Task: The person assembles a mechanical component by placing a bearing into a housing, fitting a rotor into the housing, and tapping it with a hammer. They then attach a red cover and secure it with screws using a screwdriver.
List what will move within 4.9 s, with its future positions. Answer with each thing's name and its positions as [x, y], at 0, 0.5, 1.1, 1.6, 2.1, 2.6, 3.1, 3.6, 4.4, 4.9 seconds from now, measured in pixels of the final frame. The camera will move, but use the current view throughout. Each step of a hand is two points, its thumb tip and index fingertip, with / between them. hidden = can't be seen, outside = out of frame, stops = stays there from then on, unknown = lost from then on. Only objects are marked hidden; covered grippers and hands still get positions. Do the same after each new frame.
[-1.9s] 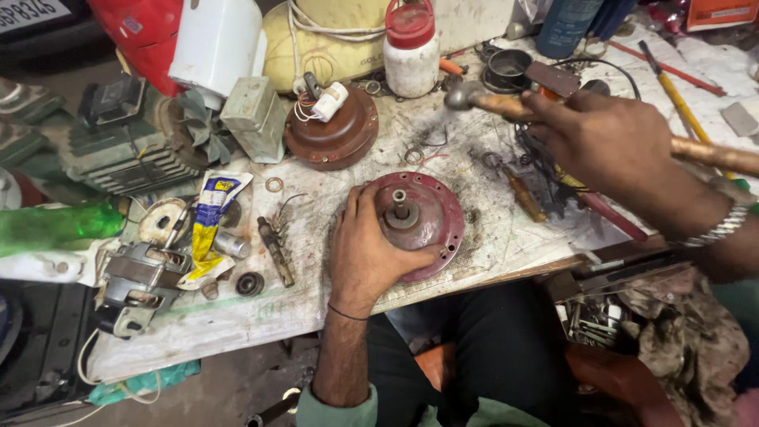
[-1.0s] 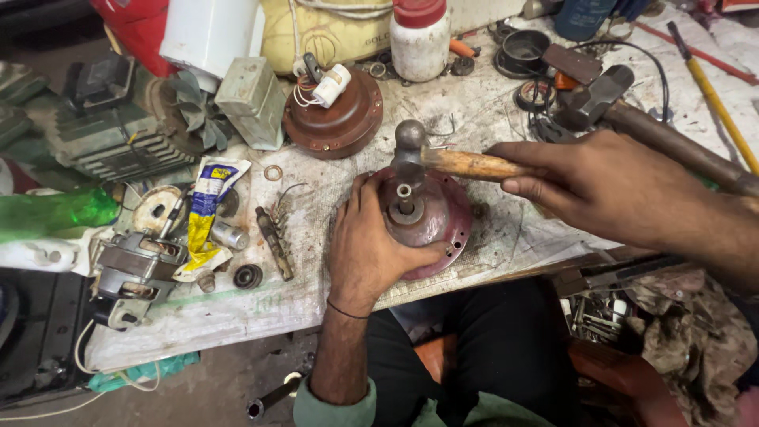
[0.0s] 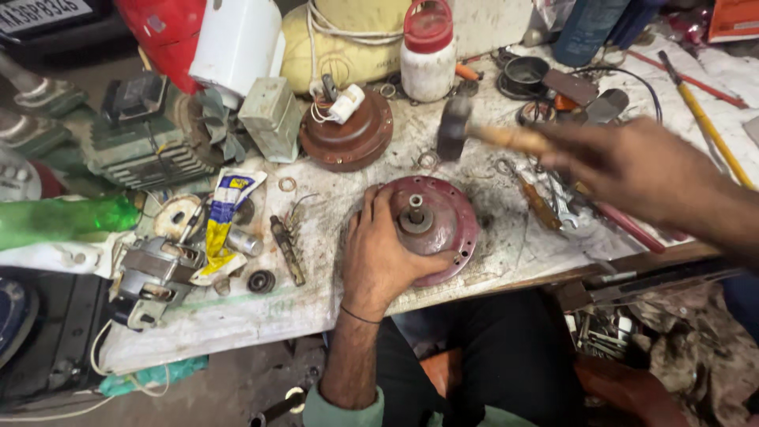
ball-peen hammer with wooden handle: [581, 154] [609, 163] [584, 155] stops
amber-handled screwdriver: [537, 203] [537, 203] [544, 164] [475, 231] [467, 240] [461, 229] [462, 238] [465, 243] [470, 244] [475, 244]
left hand: [449, 262]/[387, 185] [447, 264]/[385, 186] [449, 269]/[381, 189] [448, 270]/[381, 189] [443, 272]/[380, 190] [429, 236]/[378, 187] [428, 234]/[382, 189] [439, 235]/[387, 187] [299, 252]/[297, 248] [295, 247]/[289, 243]
right hand: [559, 168]/[554, 134] [550, 196]/[526, 181] [535, 191]/[526, 165] [480, 258]/[465, 220] [468, 271]/[444, 236] [459, 250]/[438, 216] [464, 270]/[444, 245] [475, 268]/[468, 239] [497, 276]/[480, 229] [505, 271]/[486, 226]

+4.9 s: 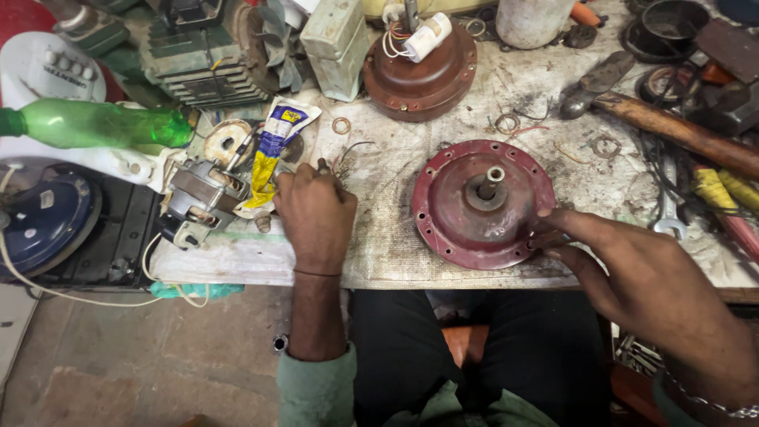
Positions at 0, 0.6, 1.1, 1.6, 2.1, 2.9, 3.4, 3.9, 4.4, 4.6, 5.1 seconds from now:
amber-handled screwdriver: [548, 238] [552, 238] [636, 221] [635, 224] [634, 227] [611, 233] [564, 241] [560, 243] [551, 243] [546, 242] [544, 242]
small metal screw: hidden hidden [479, 251] [492, 267] hidden hidden hidden hidden hidden hidden hidden
left hand: [338, 191]/[333, 185] [368, 215]/[369, 202] [481, 271]/[484, 240] [491, 285]/[484, 265] [510, 270]/[530, 250] [509, 267]/[530, 246] [510, 257]/[534, 235] [506, 250]/[530, 227] [504, 251]/[525, 220] [504, 252]/[529, 216] [506, 249]/[518, 215]
right hand: [562, 264]/[554, 211] [562, 264]/[559, 213] [639, 237]/[688, 172] [631, 241]/[667, 172] [627, 244]/[668, 179] [611, 258]/[636, 191] [577, 268]/[590, 212] [574, 268]/[588, 215] [558, 269]/[569, 221] [547, 269]/[563, 213] [546, 262]/[552, 212]

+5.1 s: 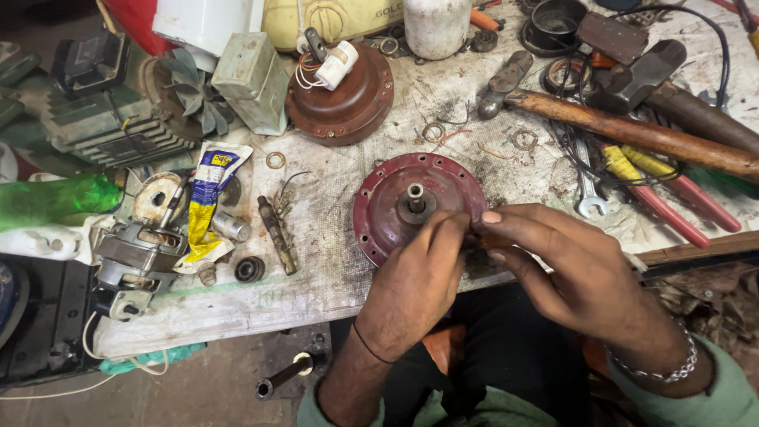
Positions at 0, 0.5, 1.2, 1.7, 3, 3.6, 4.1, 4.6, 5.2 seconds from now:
amber-handled screwdriver: [489, 241] [485, 243] [480, 246] [485, 248] [478, 268] [481, 268] [491, 265] [499, 247] [497, 250]
left hand: [459, 252]/[463, 218] [460, 250]/[460, 219] [464, 277]/[370, 191] [462, 278]/[373, 194] [467, 283]/[376, 198] [467, 277]/[389, 201] [469, 279]/[383, 204] stops
right hand: [496, 259]/[487, 212] [496, 267]/[478, 237] [481, 265]/[489, 231] [490, 267]/[488, 243] [502, 268]/[482, 251] [501, 272]/[481, 242] [508, 271]/[476, 245] [480, 261]/[483, 235] [483, 265]/[482, 245]

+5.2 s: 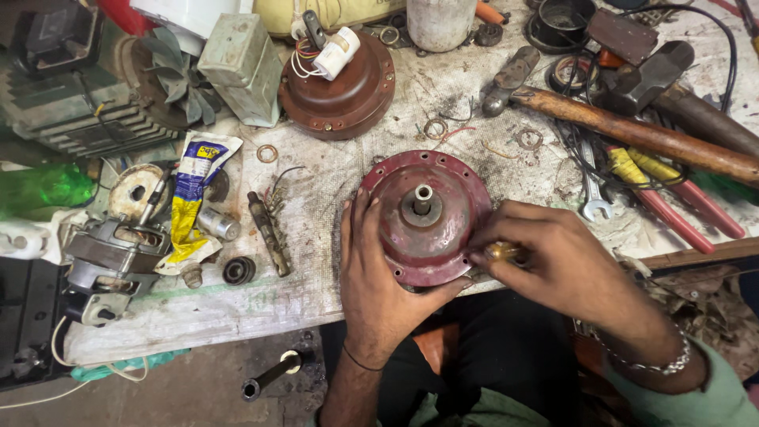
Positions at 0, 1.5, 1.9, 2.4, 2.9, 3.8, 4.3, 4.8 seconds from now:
amber-handled screwdriver: [496, 251] [495, 238] [501, 232] [500, 235] [498, 239] [499, 232] [503, 227] [515, 216]
right hand: [481, 266]/[480, 245] [486, 255]/[495, 195] [493, 264]/[492, 205] [491, 256]/[497, 201] [488, 260]/[488, 207] [503, 249]/[495, 200] [498, 248]/[504, 202] [496, 234]/[516, 181]

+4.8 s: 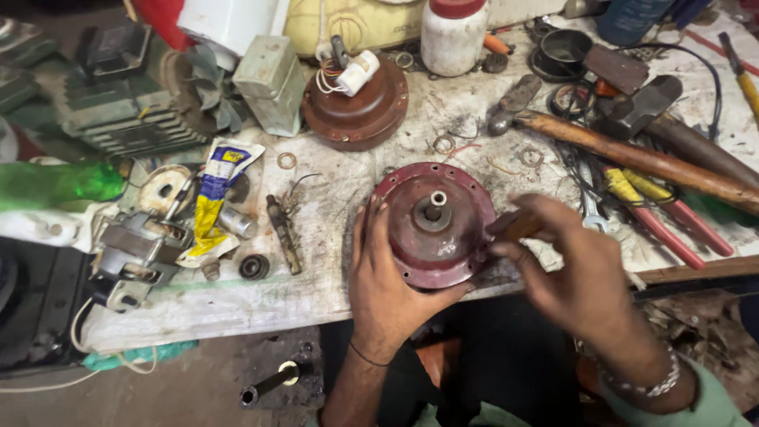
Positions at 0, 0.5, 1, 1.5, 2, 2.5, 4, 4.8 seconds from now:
amber-handled screwdriver: [517, 228] [570, 214] [578, 191] [603, 183] [599, 195] [599, 194] hidden [603, 179]
red round motor housing with shaft: [433, 224] [446, 221] [440, 219] [440, 219] [440, 219] [440, 219] [434, 222] [436, 208]
small metal screw: hidden hidden hidden hidden hidden hidden [380, 245] [457, 263]
left hand: [469, 282]/[385, 202] [476, 291]/[390, 201] [301, 227]/[288, 208] [294, 213]/[288, 207] [305, 227]/[299, 214] [297, 222]/[293, 210] [377, 249]/[374, 237] [454, 276]/[448, 262]
right hand: [498, 245]/[518, 194] [555, 233]/[597, 187] [596, 200]/[590, 192] [615, 175]/[609, 177] [619, 199]/[616, 197] [620, 198]/[619, 194] [463, 292]/[469, 235] [575, 209]/[611, 139]

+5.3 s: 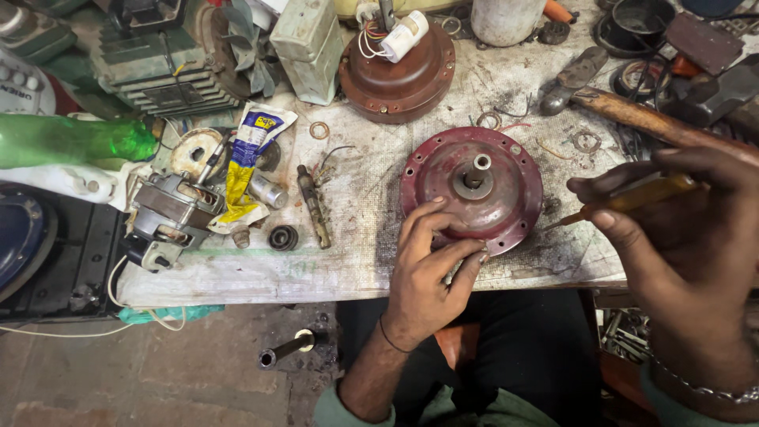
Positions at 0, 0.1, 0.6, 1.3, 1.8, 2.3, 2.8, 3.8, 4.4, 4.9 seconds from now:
amber-handled screwdriver: [629, 198] [629, 198] [631, 205] [628, 209] [627, 209] [628, 213] [631, 193] [556, 208] [514, 231] [507, 232]
right hand: [598, 210]/[660, 155] [599, 212]/[661, 162] [607, 213]/[663, 164] [605, 220]/[662, 164] [609, 221]/[667, 161] [608, 224]/[662, 167] [605, 209]/[668, 146] [551, 225]/[588, 152] [510, 250]/[513, 190] [497, 251]/[500, 191]

